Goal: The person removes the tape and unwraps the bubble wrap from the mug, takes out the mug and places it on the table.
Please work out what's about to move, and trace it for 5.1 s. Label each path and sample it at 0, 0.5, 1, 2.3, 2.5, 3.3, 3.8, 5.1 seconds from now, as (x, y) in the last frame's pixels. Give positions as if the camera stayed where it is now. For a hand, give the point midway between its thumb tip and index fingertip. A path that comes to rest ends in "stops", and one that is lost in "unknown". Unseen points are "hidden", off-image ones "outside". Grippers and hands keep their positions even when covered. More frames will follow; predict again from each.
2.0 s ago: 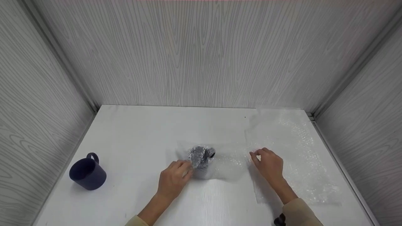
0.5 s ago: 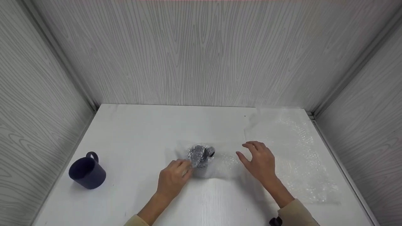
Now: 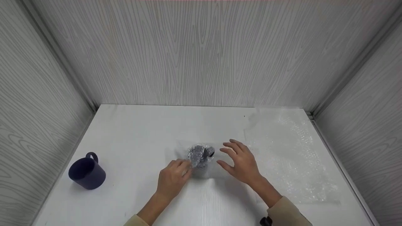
clear bubble wrap sheet: (205, 160) (202, 160) (200, 161) (200, 160) (200, 160) (199, 160) (197, 160) (195, 161)
left hand: (189, 163) (189, 163) (188, 163) (190, 162) (188, 162) (180, 160) (175, 159) (159, 158)
right hand: (217, 152) (206, 155) (203, 157) stops

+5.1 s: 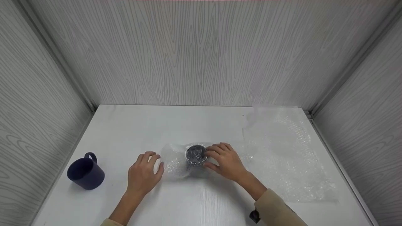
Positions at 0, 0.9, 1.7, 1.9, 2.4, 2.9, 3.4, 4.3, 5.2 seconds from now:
left hand: (158, 157) (152, 159) (148, 161) (147, 162) (147, 157) (159, 154) (174, 154) (184, 152) (183, 155)

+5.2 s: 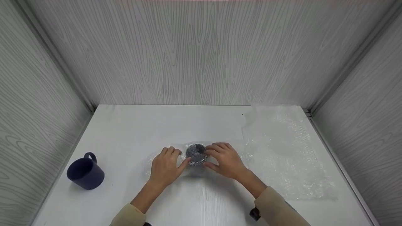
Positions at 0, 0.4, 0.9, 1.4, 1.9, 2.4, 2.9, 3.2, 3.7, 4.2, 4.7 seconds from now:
clear bubble wrap sheet: (194, 160) (194, 160) (194, 161) (193, 162) (193, 165) (193, 167) stops
left hand: (183, 154) (182, 156) (182, 161) (181, 168) (181, 176) (181, 185) (181, 189) (181, 184) (182, 171) (184, 159) (188, 156)

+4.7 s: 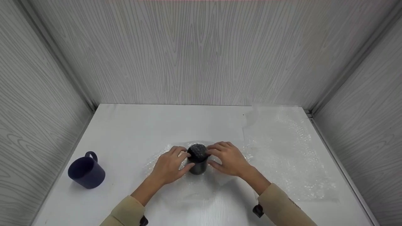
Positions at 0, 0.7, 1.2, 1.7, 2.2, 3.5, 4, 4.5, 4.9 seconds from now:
right hand: (204, 154) (206, 152) (205, 150) (205, 149) (205, 146) (209, 132) (209, 130) stops

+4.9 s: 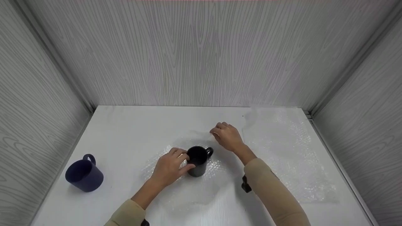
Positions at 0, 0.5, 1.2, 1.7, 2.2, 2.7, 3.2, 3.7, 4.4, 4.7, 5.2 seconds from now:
left hand: (189, 160) (189, 160) (189, 159) (189, 160) (189, 159) (189, 158) (192, 155) (197, 155) (202, 154) (202, 154) (199, 155)
right hand: (210, 130) (212, 130) (214, 141) (217, 153) (219, 162) (221, 167) stops

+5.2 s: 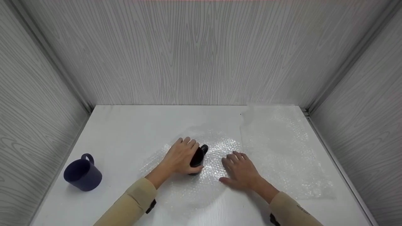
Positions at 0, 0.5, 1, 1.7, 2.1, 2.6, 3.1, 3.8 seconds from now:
black mug: (195, 159) (189, 161) (176, 163) (149, 164) (136, 165) (126, 168) (119, 173) (119, 173)
left hand: (197, 153) (191, 155) (177, 155) (149, 155) (135, 156) (124, 159) (117, 163) (118, 163)

